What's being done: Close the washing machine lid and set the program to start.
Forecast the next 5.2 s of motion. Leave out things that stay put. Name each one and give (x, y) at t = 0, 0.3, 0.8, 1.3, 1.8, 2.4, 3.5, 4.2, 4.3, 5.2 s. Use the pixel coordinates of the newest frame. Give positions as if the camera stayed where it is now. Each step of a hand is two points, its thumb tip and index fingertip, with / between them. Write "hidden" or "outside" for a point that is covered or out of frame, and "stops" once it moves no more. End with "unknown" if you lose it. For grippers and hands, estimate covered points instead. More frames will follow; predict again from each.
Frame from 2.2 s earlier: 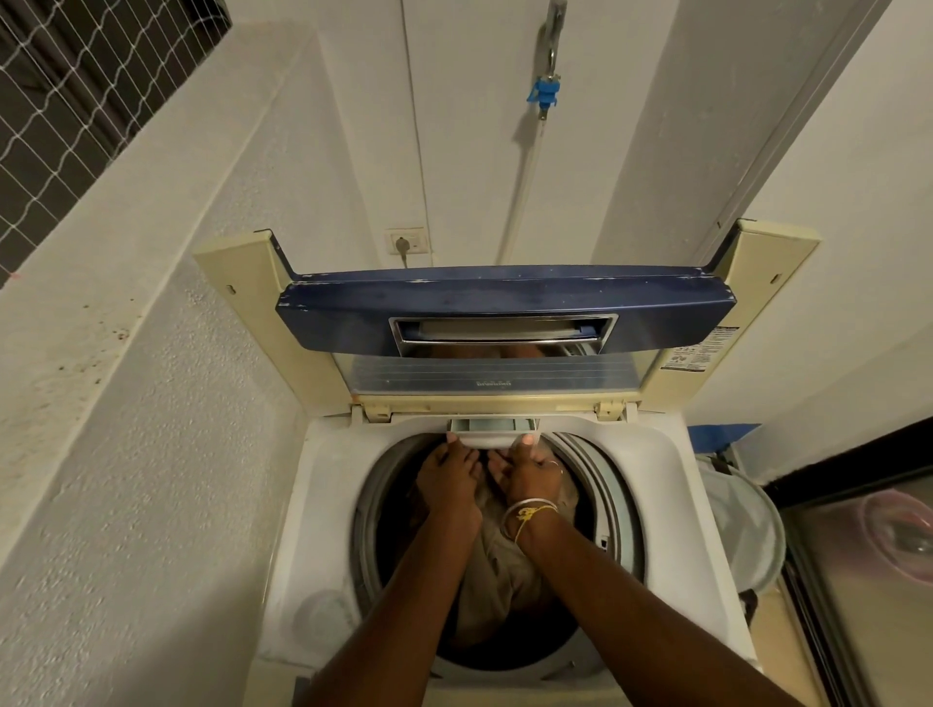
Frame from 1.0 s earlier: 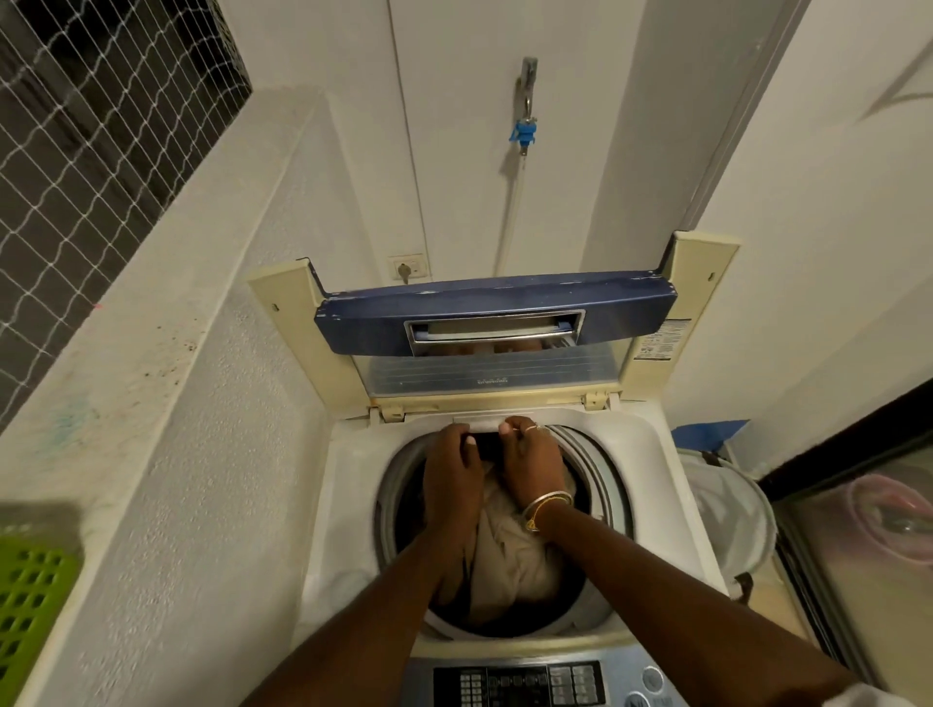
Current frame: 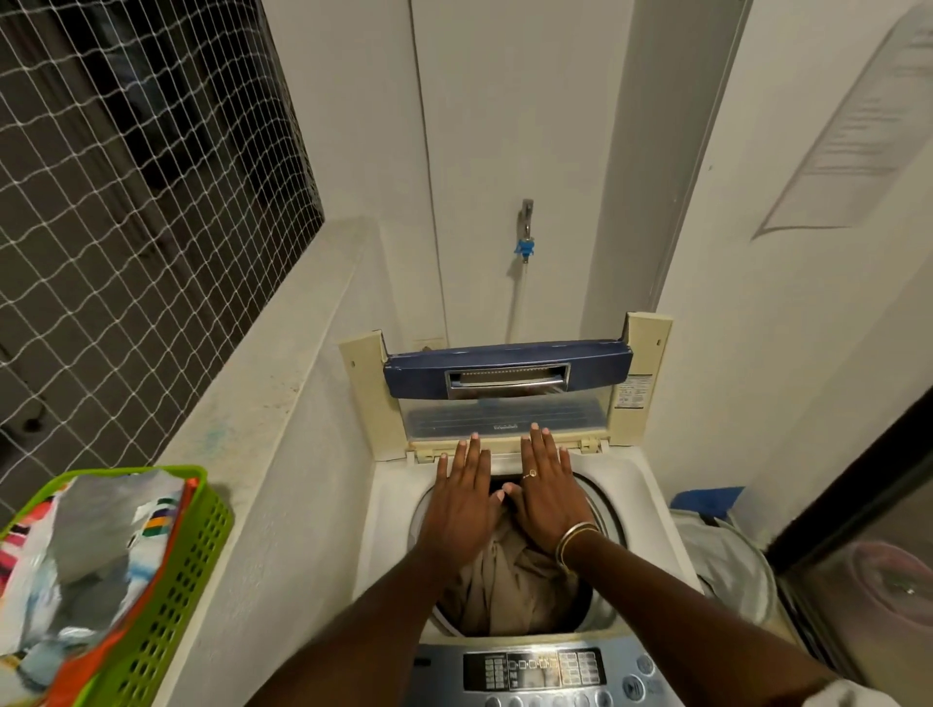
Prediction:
blue and cream washing machine lid: (507, 389) (507, 389) (507, 389) (507, 389) (506, 384) (509, 400) (518, 511) (516, 524) (517, 528) (524, 536)
left hand: (503, 487)/(483, 448) (496, 483)/(477, 443) (501, 496)/(482, 451) (504, 479)/(485, 433) (479, 423)/(495, 378) (491, 433)/(501, 416) (501, 610)/(504, 600) (496, 642)/(506, 626) (503, 643)/(506, 610) outside
right hand: (507, 478)/(526, 434) (504, 474)/(525, 431) (519, 492)/(538, 446) (531, 477)/(545, 424) (521, 421)/(513, 378) (524, 431)/(518, 410) (541, 605)/(549, 615) (555, 636)/(549, 611) (548, 632)/(548, 590) outside/(604, 689)

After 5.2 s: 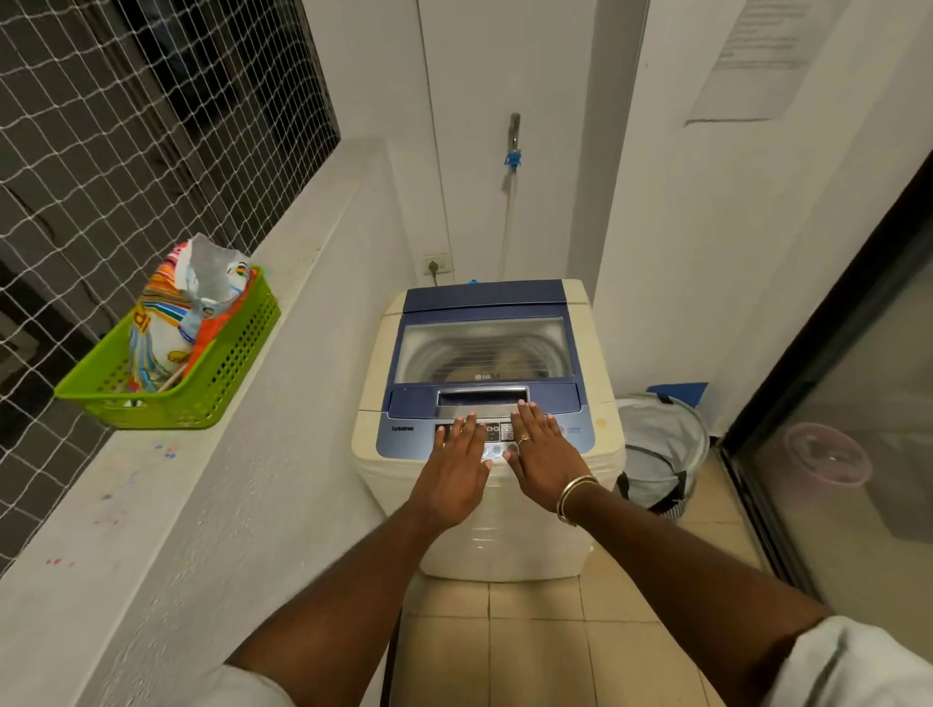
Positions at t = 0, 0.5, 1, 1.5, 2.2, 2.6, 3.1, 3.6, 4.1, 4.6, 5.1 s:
left hand: (487, 456)/(479, 419) (482, 469)/(472, 433) (482, 476)/(471, 439) (513, 474)/(500, 440) (520, 462)/(510, 426) (508, 467)/(499, 428) (482, 476)/(471, 439) (465, 495)/(453, 454) (467, 507)/(454, 464) (470, 502)/(457, 460) (470, 497)/(457, 454)
right hand: (505, 446)/(514, 408) (499, 468)/(511, 428) (494, 478)/(507, 440) (524, 464)/(541, 433) (537, 452)/(550, 435) (549, 444)/(554, 429) (519, 471)/(529, 438) (492, 493)/(507, 449) (479, 498)/(495, 451) (483, 493)/(500, 448) (485, 489)/(503, 443)

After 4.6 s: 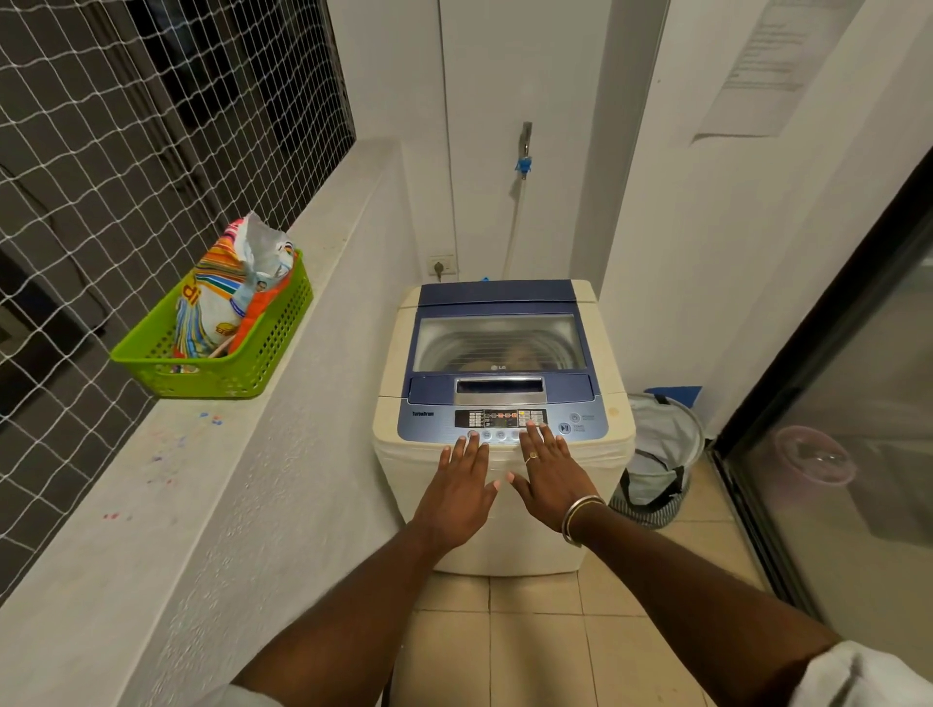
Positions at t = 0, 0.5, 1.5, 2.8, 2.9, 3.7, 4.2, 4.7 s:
left hand: (498, 476)/(484, 438) (497, 471)/(484, 432) (497, 468)/(484, 429) (465, 450)/(458, 423) (464, 448)/(458, 421) (483, 468)/(476, 435) (497, 470)/(488, 430) (499, 475)/(486, 436)
right hand: (509, 468)/(524, 428) (511, 465)/(526, 424) (511, 461)/(525, 420) (477, 467)/(484, 436) (482, 469)/(483, 436) (502, 471)/(512, 431) (508, 466)/(524, 425) (500, 472)/(519, 435)

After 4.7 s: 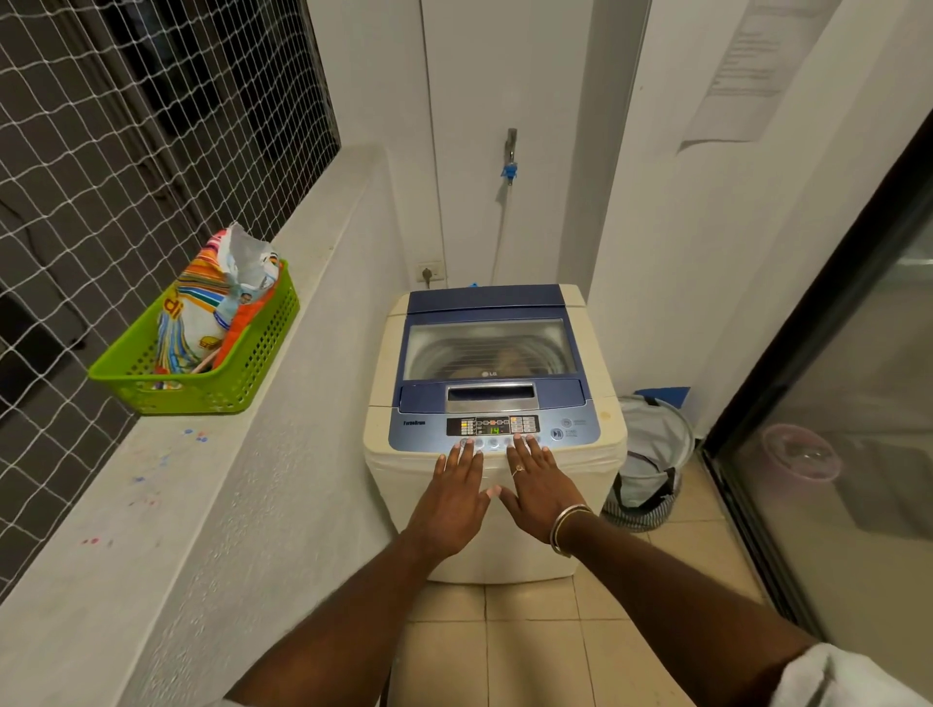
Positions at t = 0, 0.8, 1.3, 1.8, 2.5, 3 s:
left hand: (493, 484)/(478, 445) (491, 485)/(478, 447) (498, 488)/(485, 450) (512, 482)/(497, 446) (531, 472)/(521, 439) (528, 456)/(525, 425)
right hand: (494, 481)/(512, 442) (498, 487)/(513, 448) (503, 488)/(517, 453) (514, 482)/(531, 447) (534, 469)/(550, 438) (536, 466)/(553, 437)

